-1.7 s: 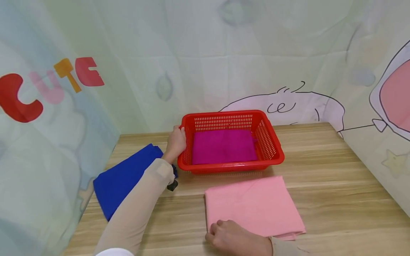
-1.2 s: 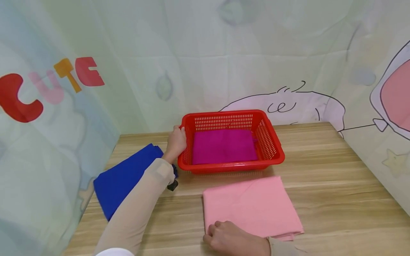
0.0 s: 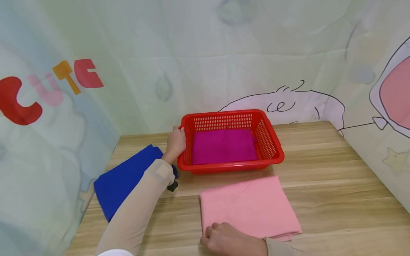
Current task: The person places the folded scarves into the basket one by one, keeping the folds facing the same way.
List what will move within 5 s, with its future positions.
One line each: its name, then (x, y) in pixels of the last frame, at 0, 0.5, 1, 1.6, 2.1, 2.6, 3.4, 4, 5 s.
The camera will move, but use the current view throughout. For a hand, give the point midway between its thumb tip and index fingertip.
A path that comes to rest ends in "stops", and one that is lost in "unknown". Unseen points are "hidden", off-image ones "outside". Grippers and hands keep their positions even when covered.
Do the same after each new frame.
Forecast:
left hand: (176, 128) (176, 128) (175, 128) (173, 128) (166, 134) (164, 140) (168, 153) (174, 167) (194, 187)
right hand: outside (198, 254) outside (210, 245) (227, 219) (240, 209) (260, 197) (269, 190) (272, 195)

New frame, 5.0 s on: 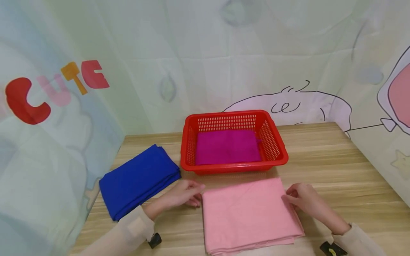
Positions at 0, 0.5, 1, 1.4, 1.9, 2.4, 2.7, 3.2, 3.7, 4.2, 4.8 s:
left hand: (197, 187) (197, 194) (199, 200) (199, 203) (200, 203) (202, 203) stops

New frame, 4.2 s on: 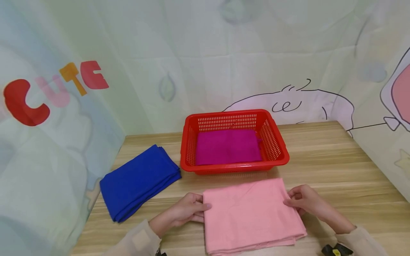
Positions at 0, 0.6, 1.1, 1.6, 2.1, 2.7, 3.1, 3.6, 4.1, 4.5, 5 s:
folded pink scarf: (250, 215) (251, 216) (250, 215) (250, 214) (251, 210) (250, 204) (248, 200) (246, 197) (246, 190) (245, 182) (243, 173)
left hand: (204, 204) (203, 202) (202, 201) (201, 197) (200, 194) (197, 186) (195, 181) (194, 177) (194, 171) (193, 165) (192, 156)
right hand: (275, 201) (276, 201) (278, 200) (279, 199) (280, 197) (280, 191) (279, 186) (279, 183) (279, 176) (278, 170) (276, 161)

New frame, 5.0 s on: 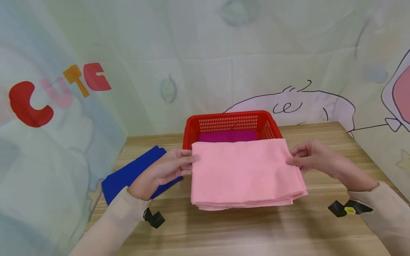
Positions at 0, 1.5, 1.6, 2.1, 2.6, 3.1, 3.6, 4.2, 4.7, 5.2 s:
folded pink scarf: (244, 174) (239, 152) (238, 151) (236, 146) (236, 143) (235, 140) (234, 138) (232, 139) stops
left hand: (193, 157) (190, 138) (190, 137) (189, 134) (189, 129) (189, 125) (189, 124) (190, 124) stops
right hand: (277, 161) (268, 141) (267, 139) (265, 135) (262, 131) (260, 129) (258, 128) (256, 129) (254, 131) (254, 132)

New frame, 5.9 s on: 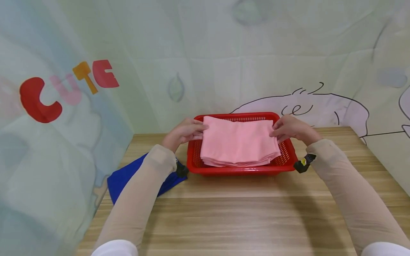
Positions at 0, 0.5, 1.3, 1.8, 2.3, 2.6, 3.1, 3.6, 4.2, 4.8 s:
left hand: (200, 125) (200, 127) (202, 131) (203, 132) (204, 132) (204, 132) (203, 133) stops

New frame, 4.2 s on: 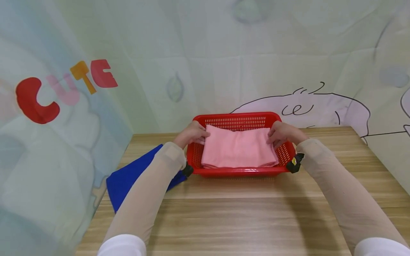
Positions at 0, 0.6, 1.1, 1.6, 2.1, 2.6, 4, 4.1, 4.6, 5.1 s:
folded blue scarf: (129, 177) (129, 177) (129, 177) (129, 177) (129, 177) (129, 177) (129, 177) (129, 177) (129, 177) (138, 177)
left hand: (202, 134) (201, 134) (199, 133) (196, 130) (191, 128) (182, 130) (174, 161) (174, 163) (174, 169) (174, 172)
right hand: (256, 140) (256, 140) (256, 140) (257, 138) (263, 131) (272, 126) (274, 134) stops

